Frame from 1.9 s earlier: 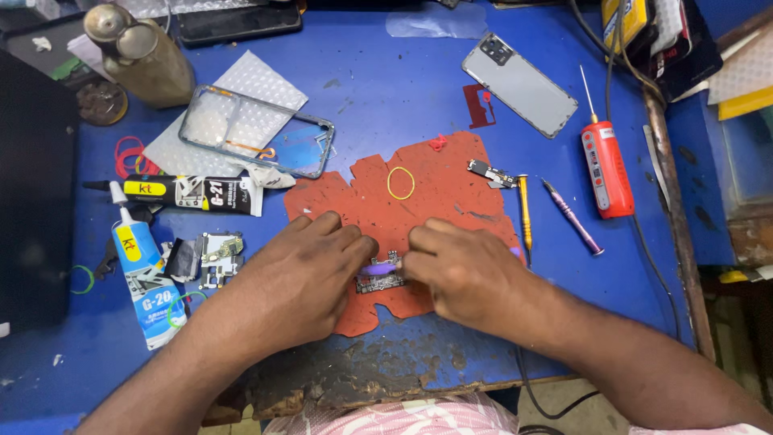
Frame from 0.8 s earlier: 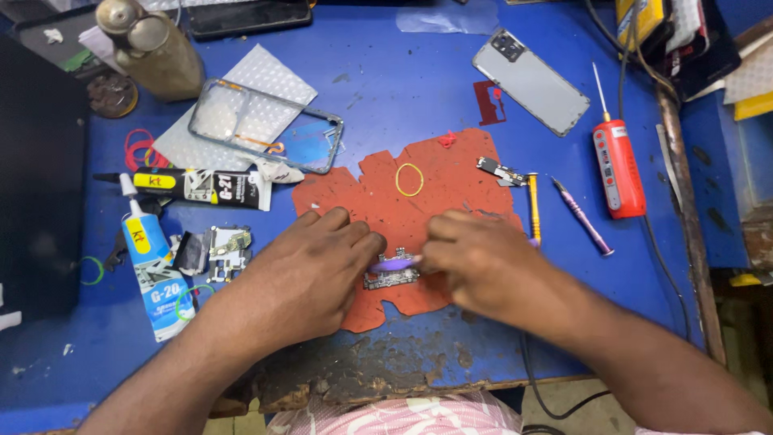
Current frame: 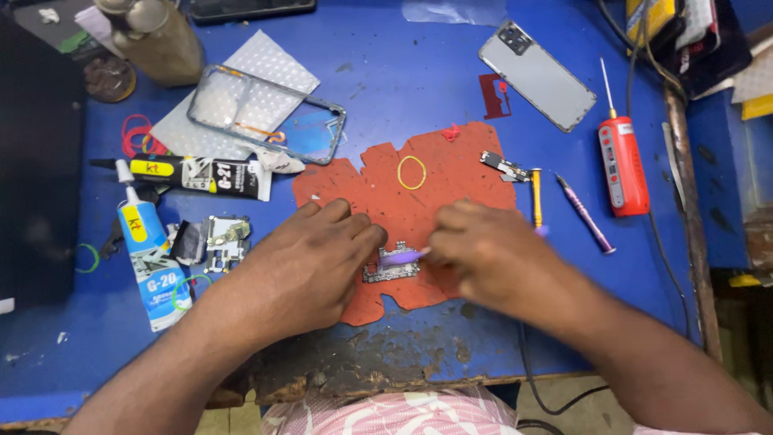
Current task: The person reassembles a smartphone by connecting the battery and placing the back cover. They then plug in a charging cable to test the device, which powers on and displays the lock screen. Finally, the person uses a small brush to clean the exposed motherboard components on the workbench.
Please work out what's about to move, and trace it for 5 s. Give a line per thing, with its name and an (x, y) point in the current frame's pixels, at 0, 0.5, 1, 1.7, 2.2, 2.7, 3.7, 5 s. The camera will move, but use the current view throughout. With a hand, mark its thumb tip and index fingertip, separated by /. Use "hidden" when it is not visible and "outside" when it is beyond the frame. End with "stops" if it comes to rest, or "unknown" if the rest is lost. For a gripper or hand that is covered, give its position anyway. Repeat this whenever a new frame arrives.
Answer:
purple toothbrush: (408, 256) (397, 265) (416, 260) (411, 258) (394, 267) (408, 256) (412, 262) (419, 257)
right hand: (455, 273)/(439, 263) (453, 276)/(432, 269) (449, 264)/(446, 259) (456, 265)/(437, 259) (446, 273)/(426, 271) (455, 263)/(436, 256) (459, 264)/(440, 259) (462, 256)/(440, 249)

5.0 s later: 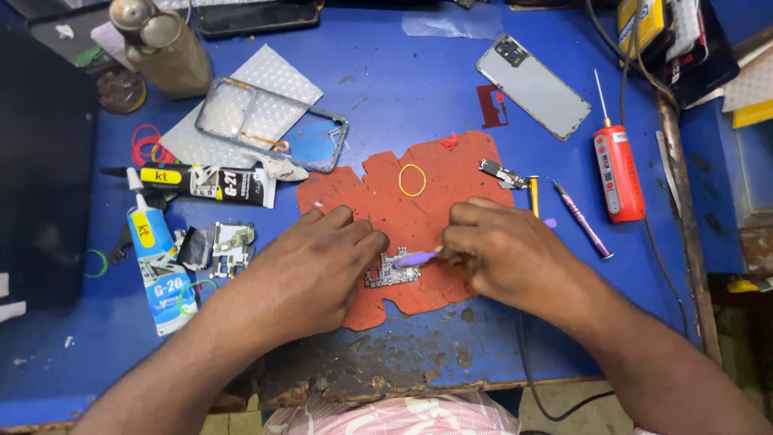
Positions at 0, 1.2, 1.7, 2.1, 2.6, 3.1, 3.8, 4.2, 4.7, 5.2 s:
purple toothbrush: (422, 257) (389, 270) (412, 254) (392, 260) (417, 255) (391, 264) (400, 264) (425, 260) (399, 264) (418, 259)
right hand: (463, 256)/(442, 250) (446, 284)/(424, 276) (453, 259)/(433, 253) (439, 272)/(428, 270) (458, 256)/(443, 254) (438, 273)/(425, 270) (452, 272)/(433, 271) (467, 257)/(455, 259) (447, 272)/(438, 272) (459, 260)/(443, 260)

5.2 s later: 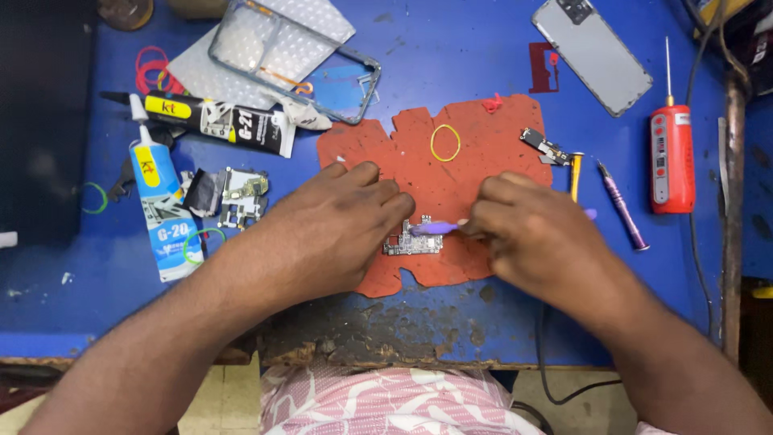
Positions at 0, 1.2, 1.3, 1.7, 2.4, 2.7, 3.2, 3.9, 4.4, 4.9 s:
purple toothbrush: (444, 227) (508, 185) (512, 188) (445, 227) (441, 221) (445, 217) (455, 216) (463, 212) (473, 208) (471, 156)
small silver phone motherboard: (414, 240) (419, 238) (420, 237) (425, 243) (423, 243) (425, 244) (427, 245) (425, 238) (426, 238) (388, 275)
left hand: (367, 243)/(391, 222) (384, 254)/(391, 218) (386, 251)/(395, 218) (395, 249)/(405, 221) (384, 246)/(399, 227) (379, 244)/(399, 226) (378, 245)/(396, 224) (380, 240)/(402, 220) (383, 239)/(402, 218) (377, 210)/(381, 183)
right hand: (489, 232)/(472, 231) (539, 168)/(530, 169) (533, 166)/(528, 168) (469, 216)/(471, 206) (465, 205)/(460, 200) (462, 202)/(463, 196) (470, 202)/(471, 195) (483, 201)/(476, 191) (492, 197)/(487, 190) (488, 156)/(500, 146)

